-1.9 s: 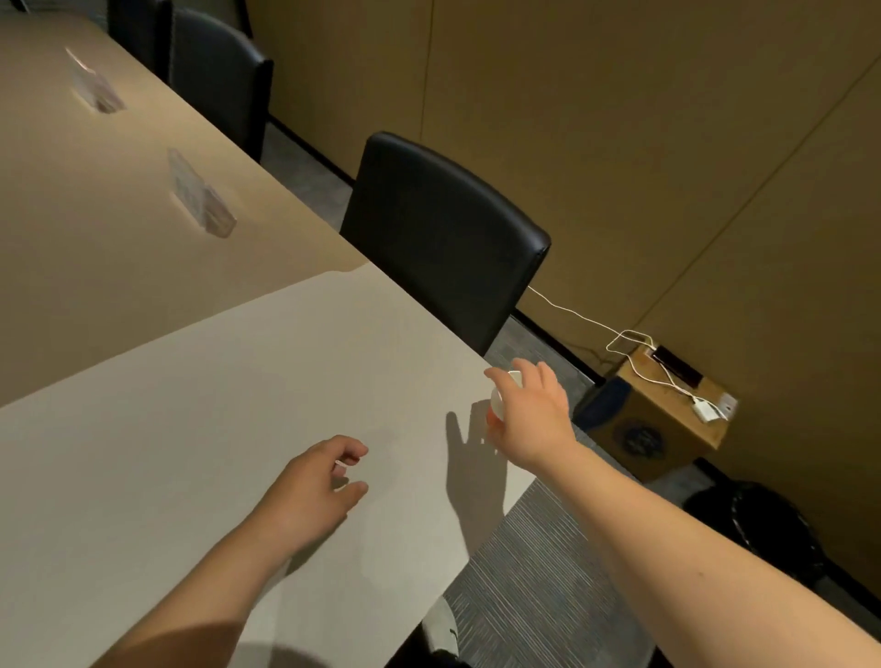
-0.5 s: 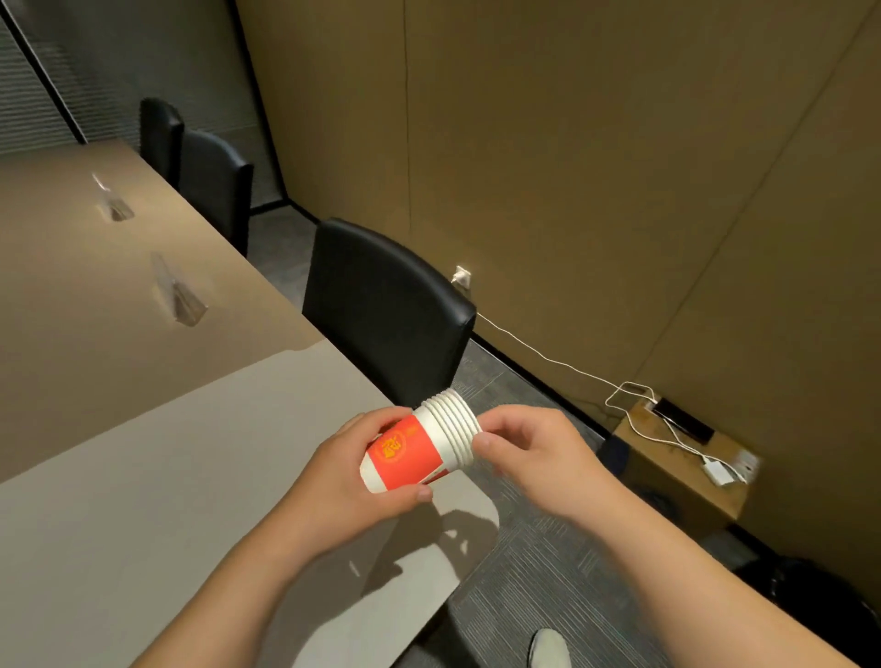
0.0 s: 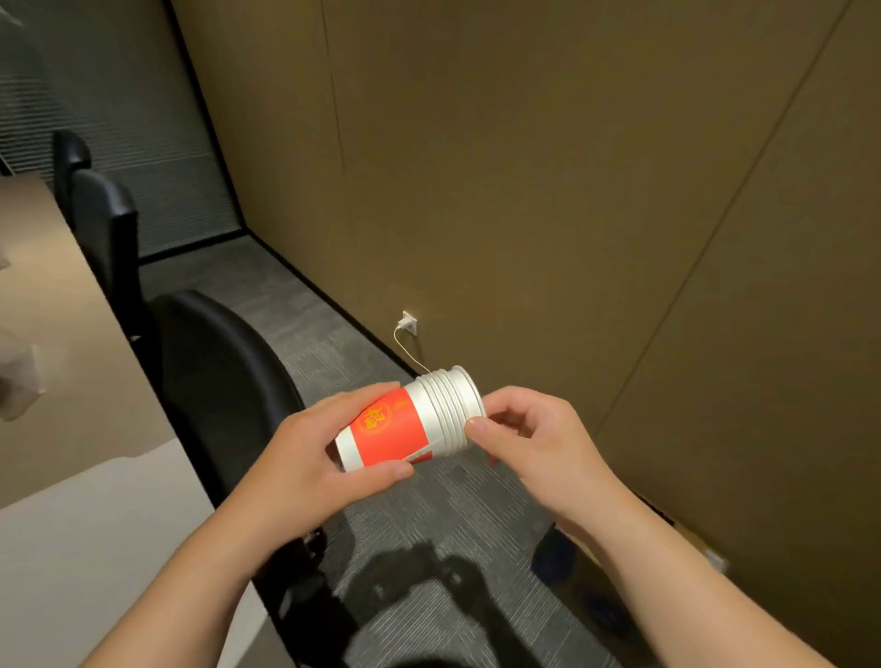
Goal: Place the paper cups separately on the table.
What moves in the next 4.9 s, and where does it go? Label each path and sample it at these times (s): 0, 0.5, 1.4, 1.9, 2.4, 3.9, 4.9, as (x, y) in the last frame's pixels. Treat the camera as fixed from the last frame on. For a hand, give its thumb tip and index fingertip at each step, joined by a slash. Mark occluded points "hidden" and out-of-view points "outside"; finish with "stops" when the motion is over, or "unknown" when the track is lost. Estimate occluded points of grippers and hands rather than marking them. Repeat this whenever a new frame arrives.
red and white paper cup stack (down to its last cup): (407, 421) (411, 253) (166, 201) (27, 321) (60, 371) (27, 204) (5, 233)
red and white paper cup: hidden hidden hidden (10, 262) (29, 383) (36, 209) hidden
red and white paper cup: hidden hidden hidden hidden hidden (11, 203) (21, 273)
left hand: (413, 481)/(406, 391) (418, 272)/(404, 240) (192, 213)/(152, 204) (66, 321)/(6, 321) (91, 361)/(39, 379) (58, 205)/(16, 207) (35, 237)/outside
right hand: (470, 429)/(465, 429) (442, 256)/(446, 248) (181, 188)/(185, 186) (25, 274)/(34, 273) (47, 391)/(48, 405) (23, 170)/(27, 169) (30, 245)/(18, 250)

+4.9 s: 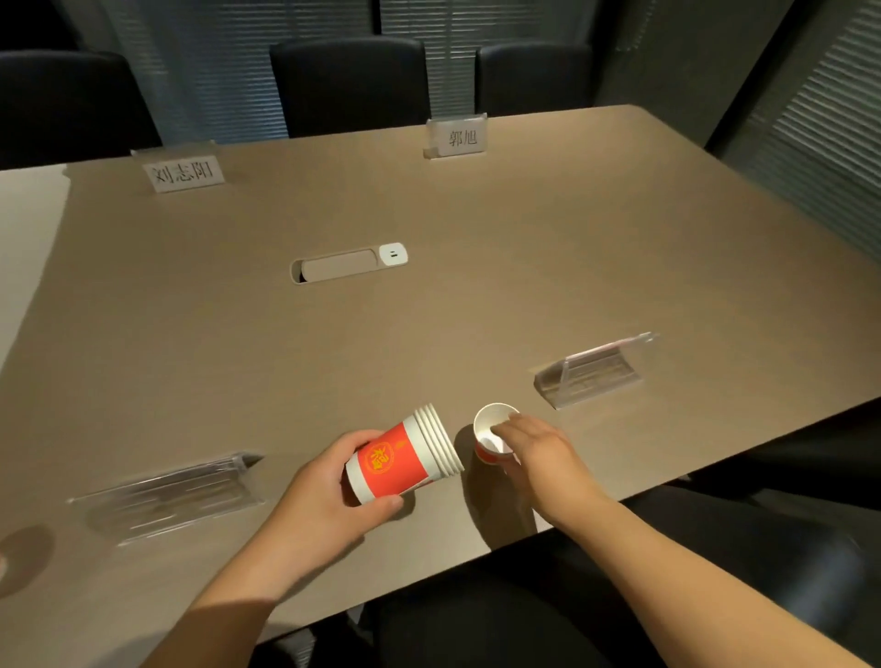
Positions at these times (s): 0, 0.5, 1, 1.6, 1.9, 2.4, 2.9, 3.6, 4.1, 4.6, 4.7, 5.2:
red and white paper cup stack (down to its last cup): (401, 456) (625, 467) outside (792, 343) (796, 340) (852, 324) outside outside outside outside (864, 71) (746, 8)
red and white paper cup: hidden hidden outside (867, 332) (800, 340) (769, 340) stops
left hand: (401, 506)/(394, 444) (618, 522)/(611, 443) outside (797, 379)/(782, 335) (802, 374)/(783, 331) (861, 355)/(836, 311) outside outside outside outside/(874, 90) (877, 76)/(846, 77) (746, 18)/(733, 10)
right hand: (503, 457)/(495, 438) (691, 486)/(668, 481) outside outside (844, 352)/(825, 354) outside outside outside outside outside (870, 73)/(876, 68) (755, 11)/(762, 2)

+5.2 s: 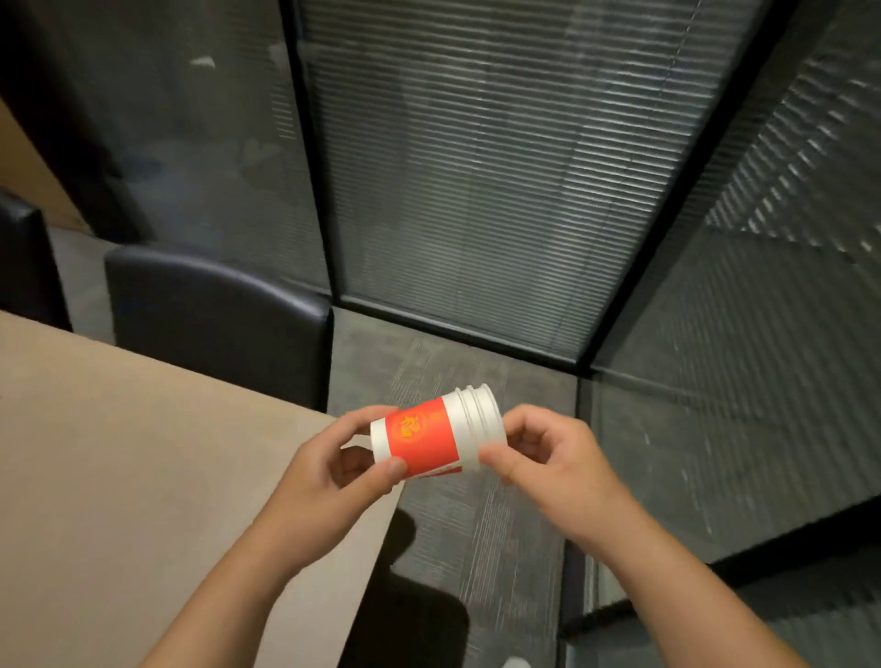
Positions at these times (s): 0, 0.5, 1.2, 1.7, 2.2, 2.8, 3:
red and white paper cup stack (down to its last cup): (435, 434) (467, 212) (301, 139) (174, 126) (55, 196) (88, 271) (88, 271)
red and white paper cup: hidden hidden hidden hidden (28, 158) (46, 347) (53, 349)
left hand: (408, 465)/(403, 412) (458, 227)/(443, 207) (312, 153)/(284, 140) (195, 138)/(153, 133) (93, 201)/(47, 202) (118, 261)/(91, 279) (117, 262)/(89, 279)
right hand: (478, 453)/(479, 448) (489, 218)/(493, 210) (317, 135)/(316, 139) (181, 121)/(184, 119) (35, 159)/(40, 159) (56, 334)/(61, 347) (67, 334)/(67, 352)

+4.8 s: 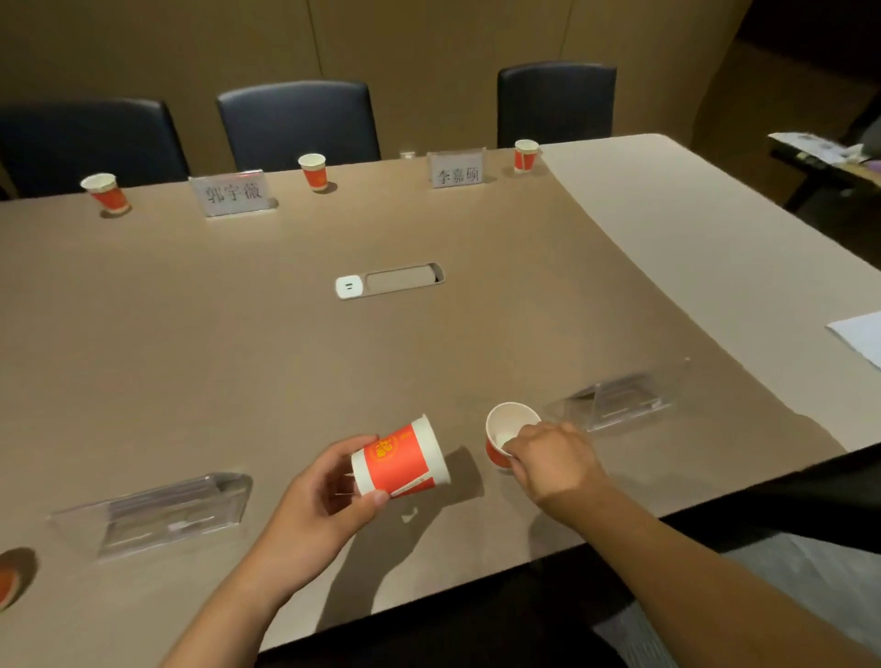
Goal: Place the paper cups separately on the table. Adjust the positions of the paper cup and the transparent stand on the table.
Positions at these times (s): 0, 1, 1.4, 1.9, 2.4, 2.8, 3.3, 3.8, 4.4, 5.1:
red and white paper cup stack (down to its last cup): (399, 461) (572, 445) (677, 421) (689, 367) (678, 369) (669, 379) (675, 383) (688, 372) (688, 372) hidden
red and white paper cup: (511, 432) (505, 433) (505, 433) (505, 433) (505, 433) (505, 433) (505, 433) (530, 412) (525, 425) (367, 444)
transparent name card stand: (622, 398) (622, 398) (622, 398) (622, 398) (621, 392) (588, 405) (587, 409) (609, 394) stops
transparent name card stand: (162, 512) (162, 512) (162, 512) (162, 512) (162, 512) (162, 512) (162, 512) (162, 512) (162, 512) (154, 529)
left hand: (385, 503)/(380, 449) (675, 499)/(641, 438) (790, 481)/(750, 418) (803, 426)/(774, 400) (681, 375)/(684, 356) (627, 386)/(621, 368) (618, 386)/(613, 360) (570, 408)/(552, 391) (432, 502)/(430, 503) (185, 515)/(186, 456)
right hand: (512, 450)/(507, 445) (704, 460)/(698, 457) (845, 439)/(843, 436) (778, 357)/(764, 355) (739, 353)/(721, 326) (727, 359)/(697, 330) (732, 376)/(697, 327) (653, 375)/(634, 361) (558, 442)/(502, 407) (362, 474)/(350, 419)

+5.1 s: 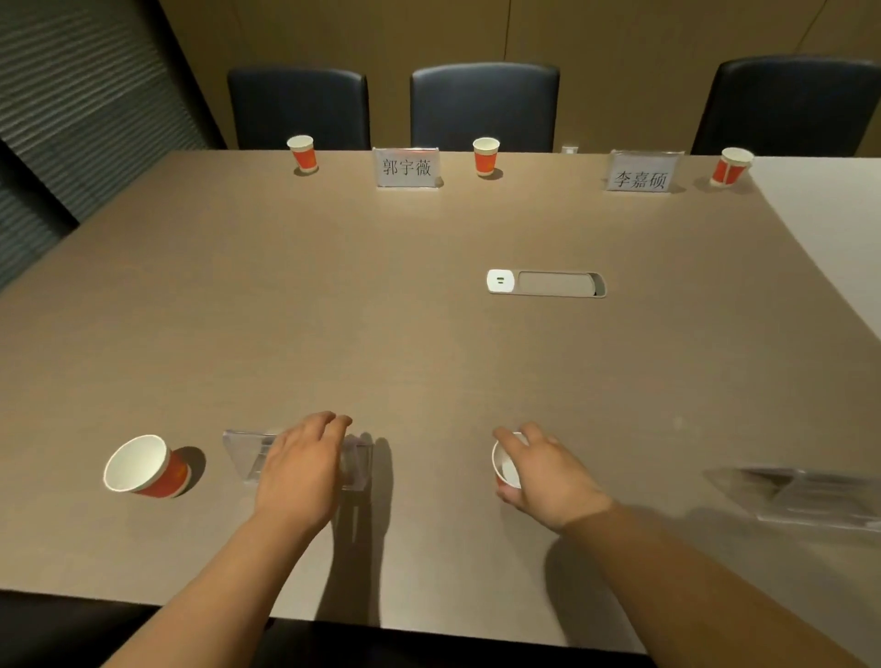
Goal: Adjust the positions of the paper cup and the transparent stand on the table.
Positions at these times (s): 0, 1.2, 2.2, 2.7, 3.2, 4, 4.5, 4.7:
red and white paper cup: (147, 468) (144, 470) (136, 450) (140, 440) (145, 430) stops
left hand: (334, 468)/(346, 413) (143, 510)/(149, 508) outside outside outside outside outside (22, 127)/(0, 124)
right hand: (497, 490)/(495, 427) (229, 523)/(257, 535) (113, 481)/(113, 425) (7, 462)/(39, 440) outside outside outside (29, 140)/(26, 149)

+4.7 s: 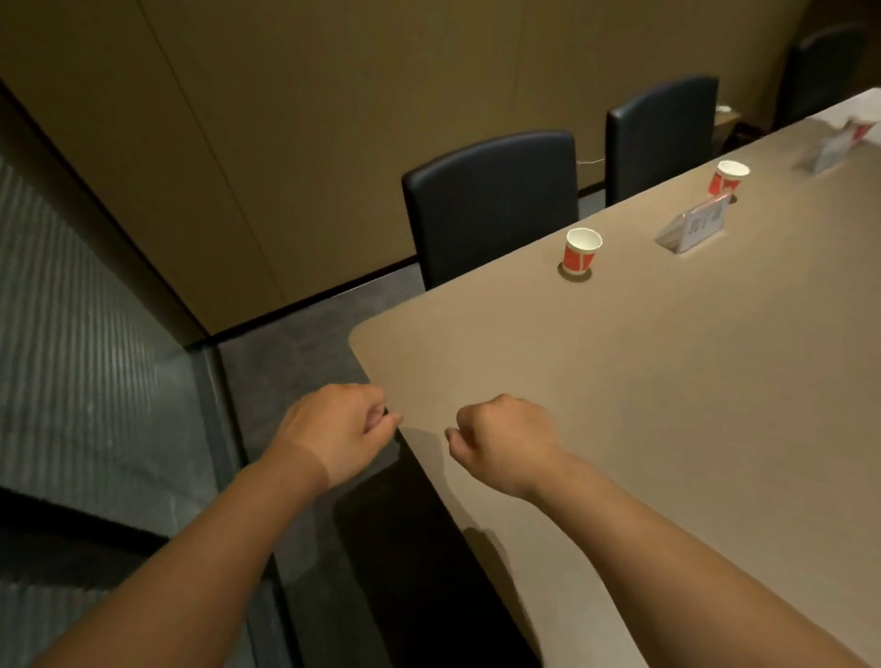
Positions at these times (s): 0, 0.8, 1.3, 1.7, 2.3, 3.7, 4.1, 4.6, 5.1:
left hand: (398, 406)/(365, 427) (386, 130)/(374, 127) (481, 94)/(477, 93) (558, 96)/(558, 97) (658, 141)/(664, 144) (713, 155)/(715, 159) (741, 114)/(739, 117) (751, 114)/(752, 107) (759, 117)/(759, 111)
right hand: (448, 422)/(479, 444) (399, 145)/(407, 159) (480, 124)/(475, 133) (540, 124)/(538, 141) (605, 173)/(615, 183) (700, 153)/(693, 166) (712, 131)/(713, 139) (730, 161)/(752, 163) (733, 176)/(758, 181)

